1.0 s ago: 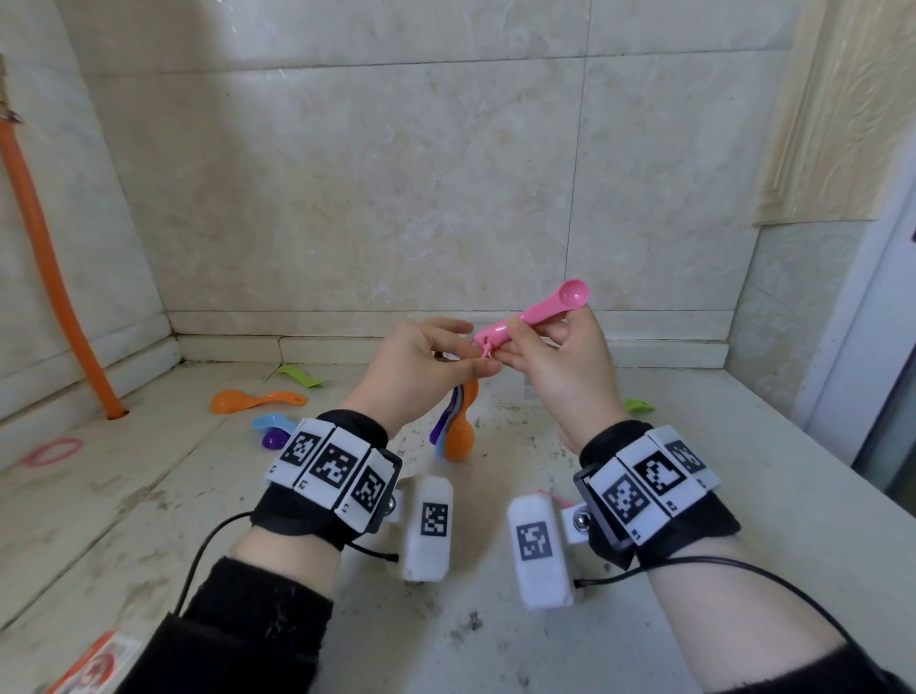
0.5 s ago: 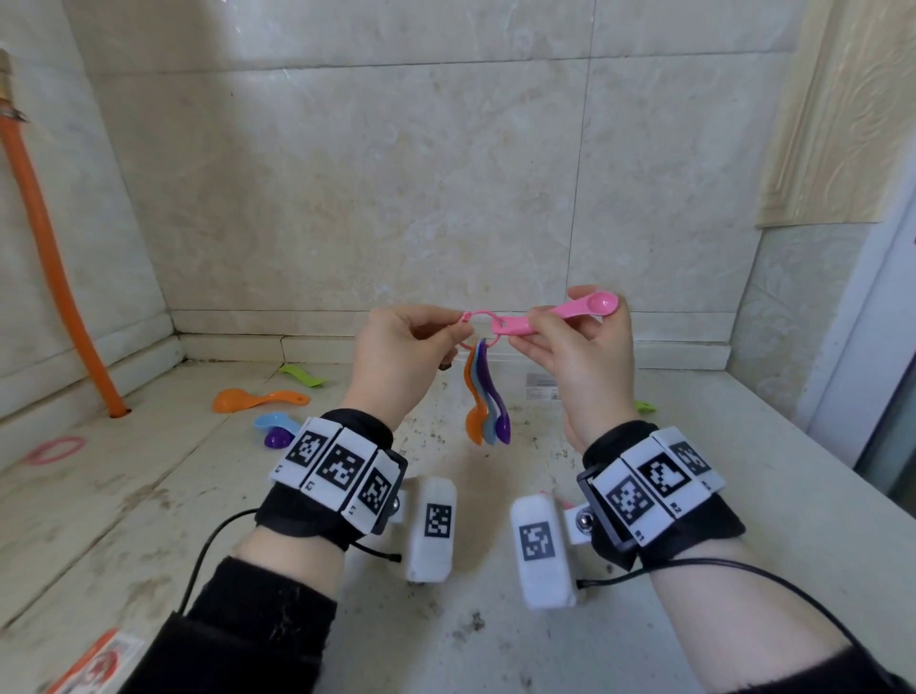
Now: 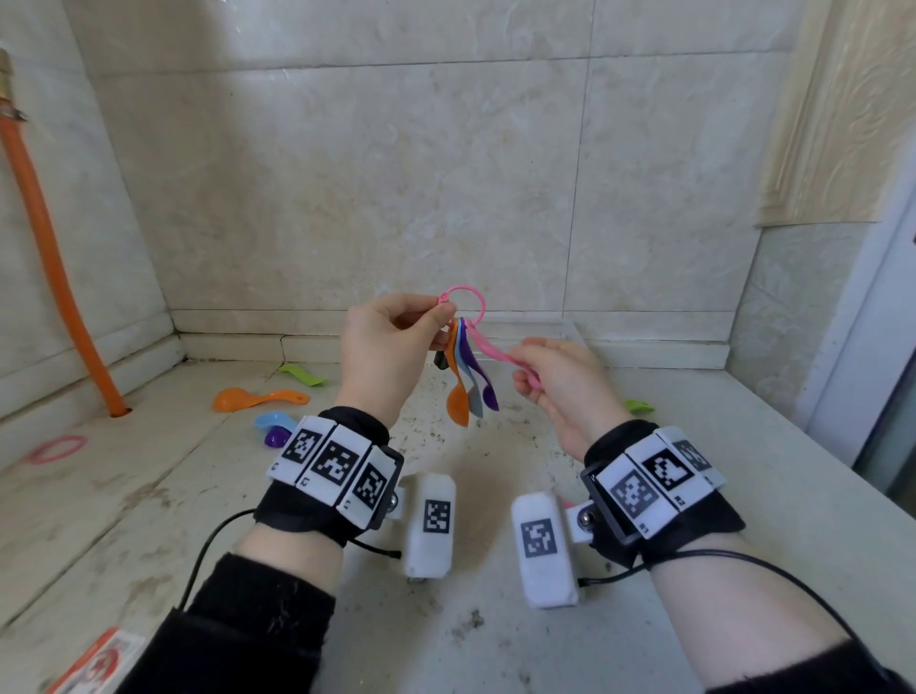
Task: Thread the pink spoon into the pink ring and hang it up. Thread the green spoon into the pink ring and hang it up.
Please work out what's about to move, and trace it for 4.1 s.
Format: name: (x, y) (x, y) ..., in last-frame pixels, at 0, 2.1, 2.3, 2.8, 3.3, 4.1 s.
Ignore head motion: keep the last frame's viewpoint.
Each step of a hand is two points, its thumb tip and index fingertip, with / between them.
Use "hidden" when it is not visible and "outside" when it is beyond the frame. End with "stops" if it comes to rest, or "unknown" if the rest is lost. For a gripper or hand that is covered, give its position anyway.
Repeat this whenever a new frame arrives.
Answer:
bunch of measuring spoons on a pink ring: (467, 366) (487, 380) (486, 384) (474, 391) (488, 412) (479, 415)
pink measuring spoon: (501, 356) (506, 392) (506, 392) hidden hidden (456, 420)
green measuring spoon: (638, 406) (598, 432) (593, 434) (571, 334) (567, 313) (563, 307)
left hand: (448, 303)/(447, 300) (483, 318)/(480, 324) (484, 320)/(479, 327) (493, 336)/(480, 340) (512, 360)/(500, 364) (518, 364)/(507, 364)
right hand: (509, 352)/(514, 344) (621, 410)/(622, 403) (620, 426)/(631, 431) (566, 343)/(559, 349) (543, 317)/(547, 314) (538, 320)/(545, 311)

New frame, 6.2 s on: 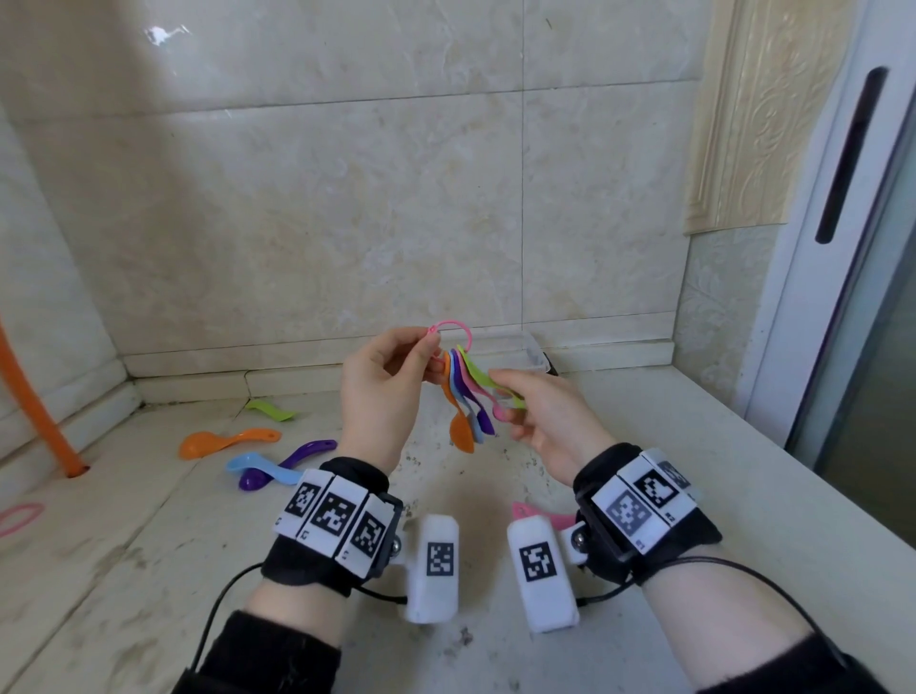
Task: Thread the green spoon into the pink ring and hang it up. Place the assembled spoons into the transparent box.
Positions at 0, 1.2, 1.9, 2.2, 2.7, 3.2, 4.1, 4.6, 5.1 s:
bunch of measuring spoons on a pink ring: (467, 392) (469, 430) (477, 437) (477, 435) (483, 442) (468, 438) (464, 424) (473, 415) (548, 356)
pink measuring spoon: (484, 392) (485, 437) (493, 443) (492, 439) (495, 446) (482, 442) (486, 434) hidden hidden
green measuring spoon: (490, 382) (493, 427) (500, 433) (500, 434) (502, 436) (492, 435) (497, 430) hidden hidden
left hand: (428, 336)/(440, 334) (453, 355)/(466, 356) (459, 365)/(476, 356) (461, 368)/(474, 356) (468, 378)/(478, 364) (466, 349)/(474, 365) (438, 340)/(449, 357) (431, 336)/(451, 355) (414, 384)/(411, 362)
right hand: (486, 371)/(482, 377) (476, 356)/(471, 344) (477, 361)/(474, 352) (477, 360)/(477, 357) (479, 364)/(482, 364) (473, 360)/(478, 358) (445, 399)/(456, 354) (455, 395)/(458, 351) (572, 325)/(579, 319)

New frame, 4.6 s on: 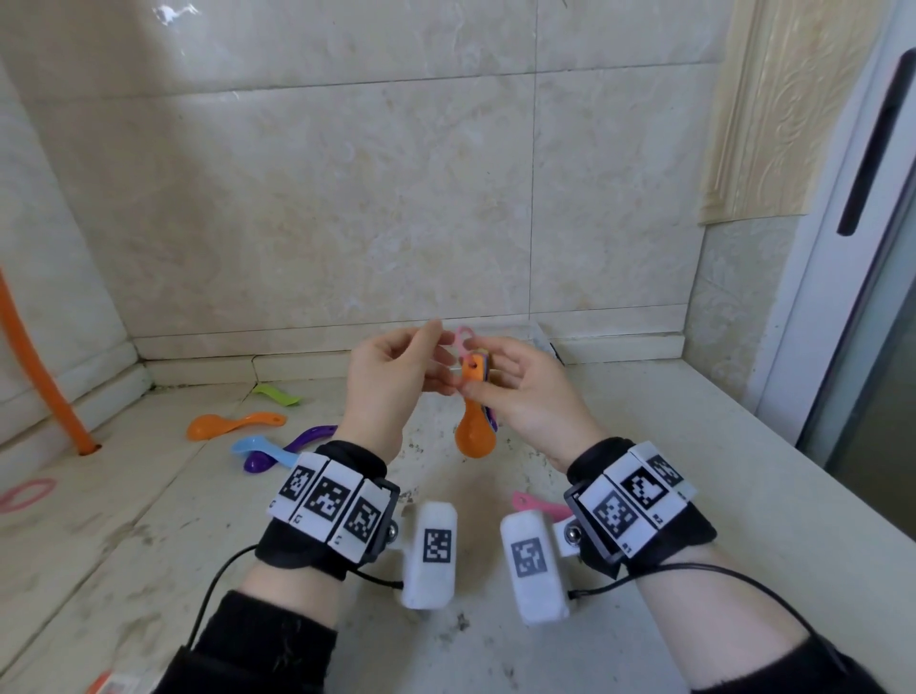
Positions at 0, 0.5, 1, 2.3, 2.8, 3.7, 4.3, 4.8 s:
bunch of measuring spoons on a pink ring: (477, 403) (554, 346) (531, 349) (516, 381) (521, 407) (466, 403) stops
transparent lidded box: (501, 355) (501, 355) (495, 370) (555, 374) (555, 379) (487, 397) (465, 392) (453, 370)
left hand: (435, 323)/(454, 343) (418, 372)/(416, 350) (444, 368)/(449, 372) (508, 420)/(498, 412) (518, 422)/(513, 413) (445, 389)/(447, 378) (411, 387)/(399, 376) (413, 388)/(401, 374)
right hand: (458, 383)/(462, 339) (579, 315)/(586, 309) (557, 315)/(562, 306) (497, 399)/(492, 362) (498, 406)/(486, 385) (511, 399)/(504, 389) (493, 380)/(491, 373) (478, 364)/(478, 360)

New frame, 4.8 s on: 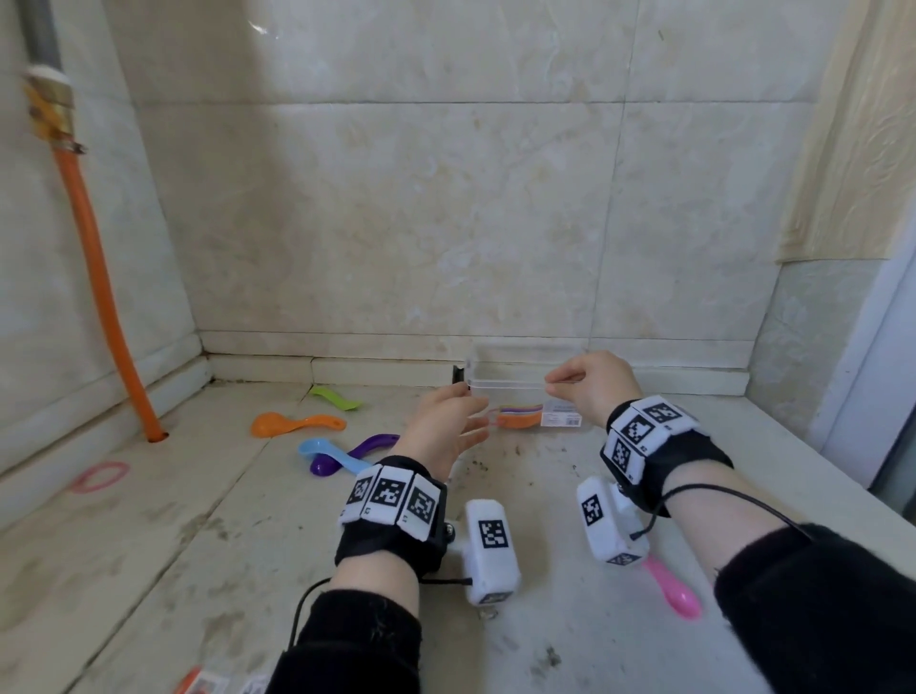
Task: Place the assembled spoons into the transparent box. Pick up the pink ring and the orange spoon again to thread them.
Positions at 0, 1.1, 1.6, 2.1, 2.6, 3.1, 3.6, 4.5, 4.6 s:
pink plastic ring: (99, 477) hidden hidden hidden (263, 407) (542, 365) (587, 390) (585, 415) (585, 409)
orange measuring spoon: (292, 424) (292, 424) (292, 424) (288, 433) (365, 358) (589, 379) (615, 366) stops
left hand: (485, 405)/(468, 389) (121, 436)/(123, 428) unknown
right hand: (548, 386)/(547, 381) (276, 441)/(290, 440) unknown

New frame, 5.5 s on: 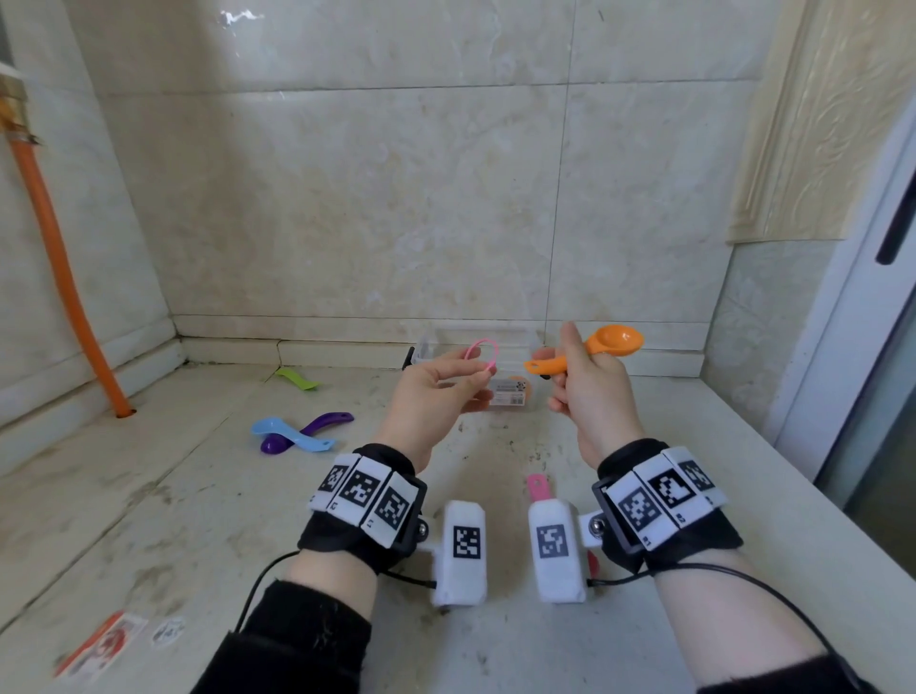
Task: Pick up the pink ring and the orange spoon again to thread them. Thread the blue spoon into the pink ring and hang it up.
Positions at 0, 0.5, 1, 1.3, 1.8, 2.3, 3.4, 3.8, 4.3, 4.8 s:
pink plastic ring: (482, 358) (501, 369) (503, 373) (510, 384) (490, 343) (477, 328) (486, 361) stops
orange measuring spoon: (587, 351) (574, 339) (565, 340) (564, 342) (566, 351) (479, 390) (476, 425) stops
light blue measuring spoon: (292, 434) (292, 434) (292, 434) (292, 434) (292, 434) (292, 434) (292, 434) (361, 436) (407, 349) (458, 357)
left hand: (490, 375)/(496, 369) (508, 387)/(513, 382) (507, 382)/(514, 386) (508, 390)/(521, 399) (468, 349)/(486, 351) (458, 329)/(472, 325) (314, 421)/(310, 426) (333, 442)/(322, 435) (409, 337)/(426, 342) (459, 347)/(481, 356)
right hand: (567, 324)/(533, 359) (522, 338)/(518, 331) (518, 344)/(516, 333) (519, 344)/(518, 336) (537, 334)/(522, 347) (505, 351)/(515, 391) (493, 361)/(492, 363) (494, 365)/(492, 367) (497, 363)/(495, 365) (492, 363)/(490, 360)

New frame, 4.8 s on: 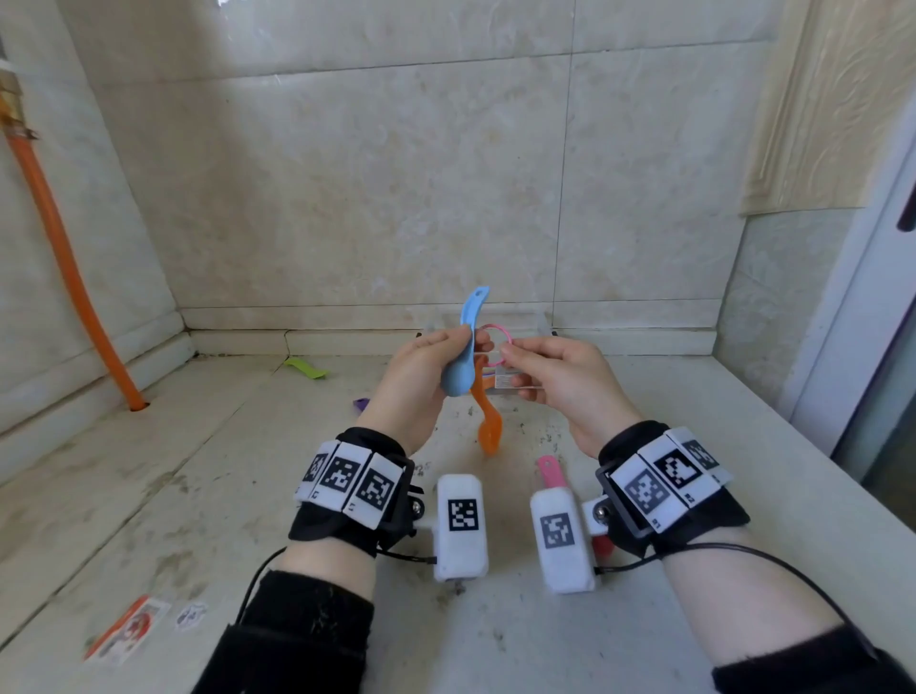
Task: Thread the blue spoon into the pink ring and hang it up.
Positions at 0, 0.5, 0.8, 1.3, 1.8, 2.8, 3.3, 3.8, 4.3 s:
pink plastic ring: (494, 345) (492, 370) (492, 382) (473, 342) (461, 330) (478, 336) (486, 341) (497, 351) (491, 332)
orange measuring spoon: (488, 412) (479, 430) (478, 432) (473, 409) (467, 395) (506, 420) (478, 421) (469, 418) (499, 395)
light blue measuring spoon: (465, 341) (473, 348) (475, 368) (549, 313) (556, 321) (550, 317) (538, 324) (544, 322) (559, 320)
left hand: (466, 330)/(489, 338) (481, 334)/(502, 351) (491, 341)/(509, 356) (468, 338)/(481, 319) (477, 341)/(472, 317) (500, 351)/(505, 355) (504, 352)/(503, 370) (505, 345)/(509, 364) (474, 323)/(490, 337)
right hand: (500, 345)/(498, 342) (497, 346)/(522, 265) (502, 344)/(486, 319) (520, 326)/(518, 346) (530, 310)/(513, 326) (519, 314)/(507, 334) (508, 324)/(501, 344) (519, 321)/(513, 340) (537, 316)/(534, 319)

